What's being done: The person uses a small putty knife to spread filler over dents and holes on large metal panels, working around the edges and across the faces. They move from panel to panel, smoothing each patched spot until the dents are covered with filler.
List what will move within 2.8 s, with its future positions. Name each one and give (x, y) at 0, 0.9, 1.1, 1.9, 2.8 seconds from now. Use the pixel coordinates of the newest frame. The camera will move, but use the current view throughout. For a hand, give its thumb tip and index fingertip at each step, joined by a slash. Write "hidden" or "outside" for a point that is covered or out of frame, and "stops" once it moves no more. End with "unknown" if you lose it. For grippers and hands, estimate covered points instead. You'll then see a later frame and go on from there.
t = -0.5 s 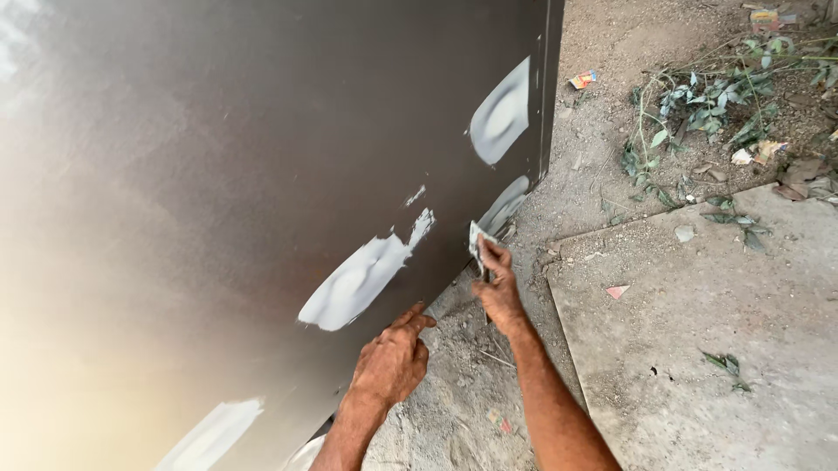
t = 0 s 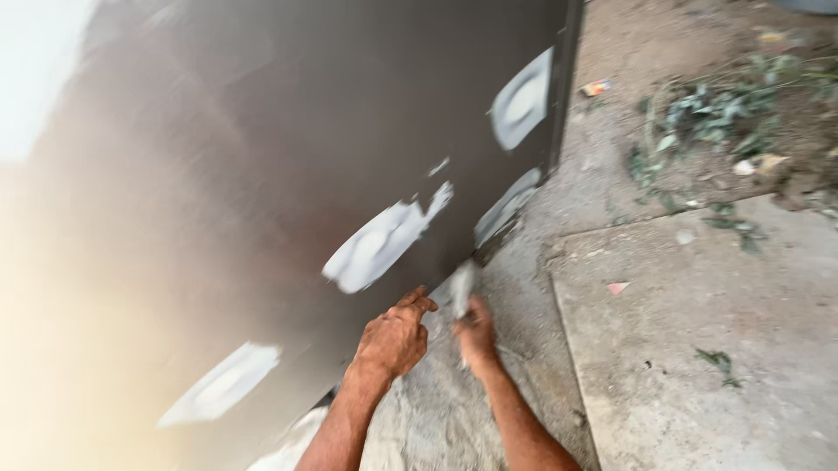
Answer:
small putty knife: (462, 287) (401, 310) (457, 289) (389, 323) (382, 326)
left hand: (413, 331)/(430, 309) (371, 357)/(390, 341) (373, 359)/(397, 339) (368, 353)/(379, 344) (333, 404)/(353, 393)
right hand: (438, 300)/(441, 257) (366, 314)/(401, 264) (443, 294)/(467, 249) (357, 326)/(373, 271) (346, 328)/(384, 275)

